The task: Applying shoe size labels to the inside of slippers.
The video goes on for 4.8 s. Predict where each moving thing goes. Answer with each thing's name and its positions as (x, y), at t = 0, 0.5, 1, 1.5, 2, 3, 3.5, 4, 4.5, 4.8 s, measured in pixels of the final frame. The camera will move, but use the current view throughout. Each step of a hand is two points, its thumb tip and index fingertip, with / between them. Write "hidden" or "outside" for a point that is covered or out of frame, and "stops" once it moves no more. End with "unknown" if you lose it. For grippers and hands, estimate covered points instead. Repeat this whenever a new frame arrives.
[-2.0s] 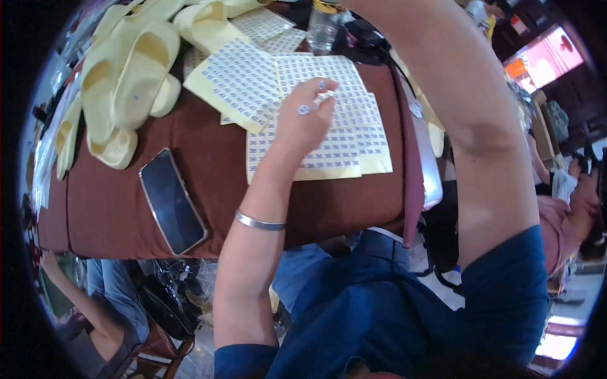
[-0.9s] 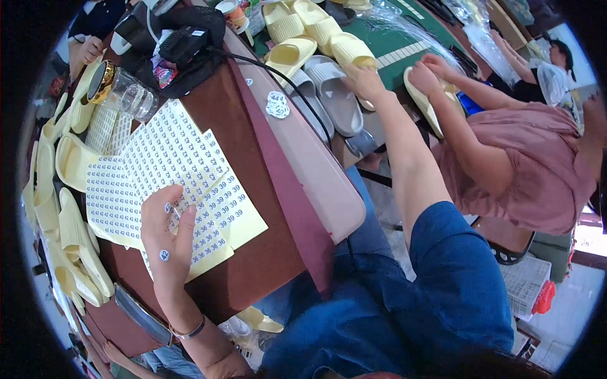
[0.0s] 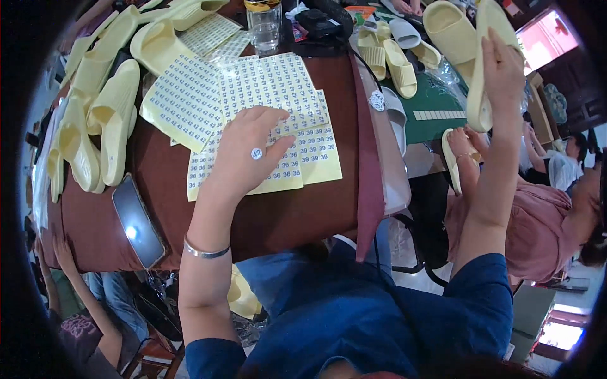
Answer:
pale yellow slipper, left foot: (451, 38) (325, 104) (280, 165) (270, 155) (264, 152) (264, 152) (264, 152) (264, 152) (267, 147) (273, 154)
pale yellow slipper, right foot: (487, 64) (451, 127) (375, 141) (346, 172) (349, 175) (349, 175) (349, 175) (349, 175) (348, 166) (341, 171)
round white size 42 sticker: (257, 153) (237, 143) (203, 126) (234, 134) (294, 218) (271, 197) (292, 210) (292, 219) (279, 177) (268, 188)
small round white size sticker: (251, 105) (252, 90) (224, 78) hidden hidden hidden hidden hidden hidden hidden
left hand: (288, 139)/(285, 119) (318, 148)/(262, 65) (270, 101)/(244, 64) (247, 115)/(251, 80) (325, 190)/(351, 177) (327, 199)/(357, 173) (329, 196)/(350, 186) (329, 204)/(348, 187) (307, 148)/(312, 102) (305, 165)/(308, 114)
right hand: (485, 41)/(487, 32) (469, 63)/(480, 28) (354, 124)/(357, 97) (326, 155)/(328, 122) (368, 164)/(371, 156) (347, 192)/(343, 180) (365, 230)/(364, 224) (359, 226)/(363, 219) (370, 154)/(375, 141) (334, 141)/(329, 125)

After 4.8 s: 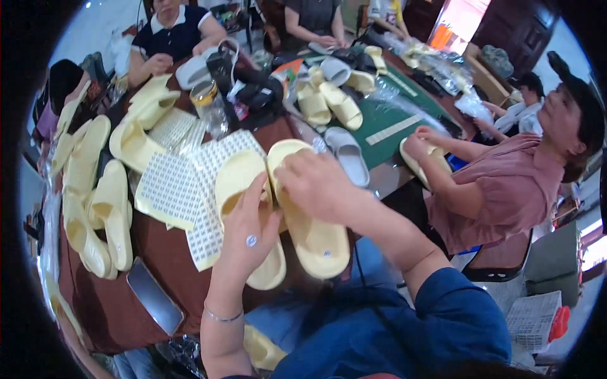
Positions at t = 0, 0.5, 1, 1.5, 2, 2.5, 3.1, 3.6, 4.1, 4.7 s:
pale yellow slipper, left foot: (249, 213) (259, 217) (242, 143) (107, 207) (93, 183) stops
pale yellow slipper, right foot: (308, 210) (313, 208) (318, 183) (149, 198) (117, 211) stops
pale yellow slipper, left foot: hidden hidden hidden hidden hidden (407, 150) (407, 150) (332, 122) (352, 114) (307, 174)
pale yellow slipper, right foot: hidden hidden hidden hidden hidden (429, 125) (429, 125) (356, 105) (370, 87) (353, 99)
round white size 42 sticker: (251, 241) (218, 220) hidden hidden hidden (236, 223) (212, 236) (220, 240) (236, 228) (216, 220)
round white size 40 sticker: (326, 253) (329, 248) (312, 240) (147, 239) (114, 249) hidden hidden hidden hidden hidden
left hand: (276, 214)/(264, 174) (228, 183)/(223, 162) (265, 172)/(258, 156) (262, 186)/(260, 173) (256, 193)/(253, 181) (251, 199)/(249, 183) (231, 209)/(230, 194) (238, 210)/(238, 192) (250, 202)/(249, 185) (216, 178)/(214, 150)
right hand: (293, 188)/(284, 177) (289, 196)/(280, 191) (321, 101)/(301, 90) (112, 155)/(104, 156) (97, 157)/(95, 150) (376, 112)/(379, 113) (347, 165)/(349, 168) (342, 122)/(357, 121) (370, 103)/(377, 105) (344, 146)/(354, 145)

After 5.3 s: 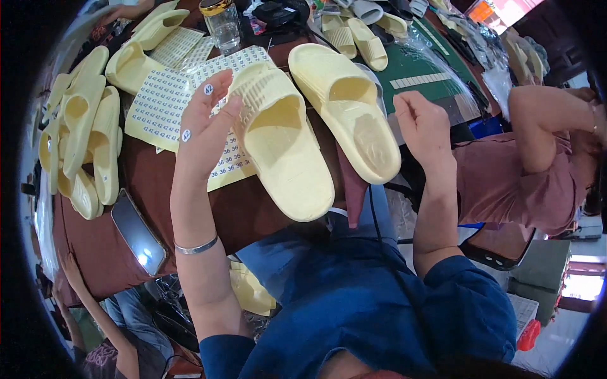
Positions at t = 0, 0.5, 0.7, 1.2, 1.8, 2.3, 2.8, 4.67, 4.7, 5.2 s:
pale yellow slipper, left foot: (282, 140) (271, 144) (271, 144) (271, 144) (271, 144) (279, 145) (279, 147) (266, 165) (267, 165) (266, 128)
pale yellow slipper, right foot: (346, 111) (329, 116) (310, 81) (310, 81) (310, 81) (310, 81) (310, 81) (319, 117) (318, 115) (303, 62)
round white size 42 sticker: (186, 135) (189, 142) (191, 146) (223, 156) (229, 155) (231, 155) (229, 158) (225, 149) (229, 143) (224, 99)
small round white size sticker: (209, 89) (139, 100) (225, 100) (264, 116) (271, 127) (360, 149) (355, 156) (304, 146) (302, 144) (317, 96)
left hand: (237, 100)/(229, 74) (166, 89)/(161, 73) (235, 106)/(234, 73) (272, 144)/(287, 99) (275, 145)/(288, 106) (272, 133)/(278, 100) (271, 134)/(278, 102) (247, 116)/(266, 88) (249, 116)/(269, 89) (222, 73)/(241, 48)
right hand: (397, 99)/(399, 98) (372, 118)/(373, 110) (371, 112)/(373, 103) (293, 131)/(289, 118) (291, 132)/(284, 121) (373, 150)/(371, 146) (364, 155)/(367, 156) (357, 164)/(356, 153) (357, 166)/(357, 155) (384, 175)/(382, 159)

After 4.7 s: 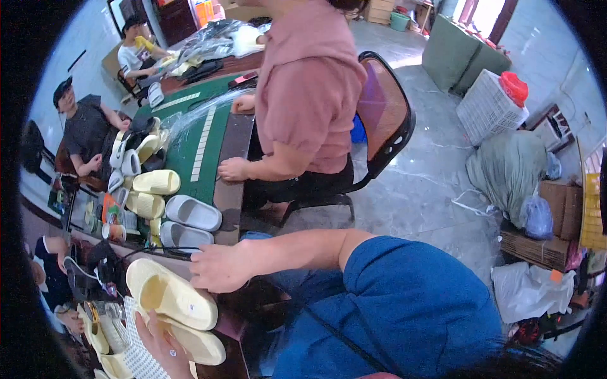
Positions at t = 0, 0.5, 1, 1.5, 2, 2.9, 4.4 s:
pale yellow slipper, left foot: (192, 342) (163, 337) hidden outside stops
pale yellow slipper, right foot: (172, 293) (128, 308) hidden hidden hidden hidden hidden
gray slipper, right foot: (193, 213) (193, 213) (193, 213) (193, 213) (193, 213) (180, 191) (154, 320)
round white size 42 sticker: (173, 352) (143, 347) (152, 358) (160, 369) (169, 378) outside outside
small round white size sticker: (192, 307) (151, 301) hidden hidden hidden hidden hidden
left hand: (161, 332)/(147, 314) (129, 340)/(117, 325) unknown
right hand: (211, 287)/(206, 281) (222, 274)/(208, 272) (215, 262)/(202, 261) (209, 277)/(199, 276) (213, 197)/(212, 194) (188, 206)/(186, 200) (156, 270)/(150, 265)

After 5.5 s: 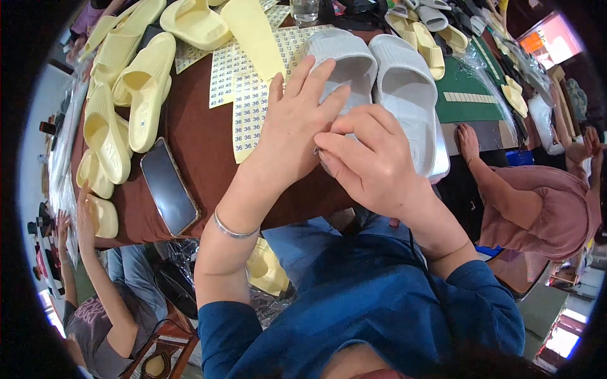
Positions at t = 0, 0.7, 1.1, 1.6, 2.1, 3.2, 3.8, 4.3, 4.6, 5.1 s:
gray slipper, left foot: (341, 85) (341, 85) (341, 85) (341, 85) (341, 85) (341, 85) (300, 97) (78, 202) (91, 211) (91, 211)
gray slipper, right foot: (406, 99) (406, 99) (406, 99) (406, 99) (406, 99) (406, 99) (350, 41) (88, 205) (96, 177) (96, 177)
yellow sheet of size 42 stickers: (252, 36) (252, 36) (252, 36) (252, 36) (252, 36) (252, 36) (252, 36) (252, 36) (252, 36) (224, 61)
round white size 42 sticker: (317, 150) (321, 154) (352, 151) (385, 148) (411, 147) (404, 142) (346, 113) hidden hidden hidden
left hand: (327, 126)/(346, 89) (329, 124)/(349, 91) (328, 117)/(342, 90) (325, 120)/(339, 91) (326, 121)/(338, 91) (338, 106)/(336, 84) (301, 28)/(292, 27) (79, 202)/(81, 201) (62, 190)/(58, 191) (208, 75)/(203, 56)
right hand: (330, 154)/(324, 140) (335, 160)/(337, 154) (434, 147)/(437, 142) (425, 153)/(428, 152) (422, 146)/(425, 145) (439, 141)/(442, 134) (429, 144)/(428, 132) (409, 146)/(413, 128) (405, 147)/(410, 131) (410, 146)/(415, 134)

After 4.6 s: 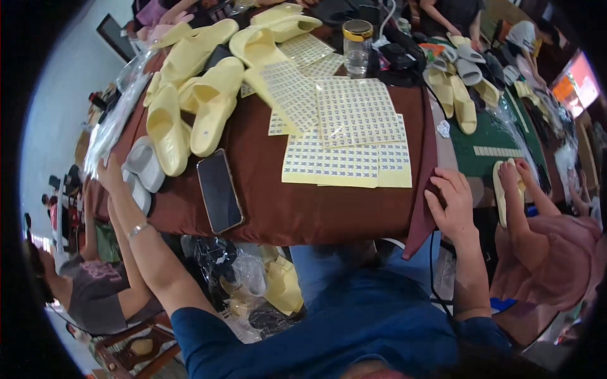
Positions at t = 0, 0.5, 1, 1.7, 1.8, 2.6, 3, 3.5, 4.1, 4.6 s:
yellow sheet of size 42 stickers: (285, 95) (298, 97) (297, 97) (366, 90) (382, 85) (380, 87) (379, 82) (373, 98) (380, 103) (384, 97)
left hand: (122, 151)/(117, 150) (283, 104)/(281, 88) (271, 96)/(247, 91) (351, 90)/(351, 84) (366, 87)/(366, 82) (362, 111)/(361, 97) (370, 115)/(366, 98) (370, 119)/(366, 101) (379, 123)/(375, 105) (388, 120)/(378, 97)
right hand: (431, 193)/(437, 180) (435, 192)/(441, 183) (438, 194)/(444, 185) (403, 121)/(405, 108) (390, 117)/(392, 106) (378, 130)/(381, 116) (381, 125)/(385, 116) (381, 126)/(385, 120) (390, 129)/(389, 121) (402, 120)/(401, 114)

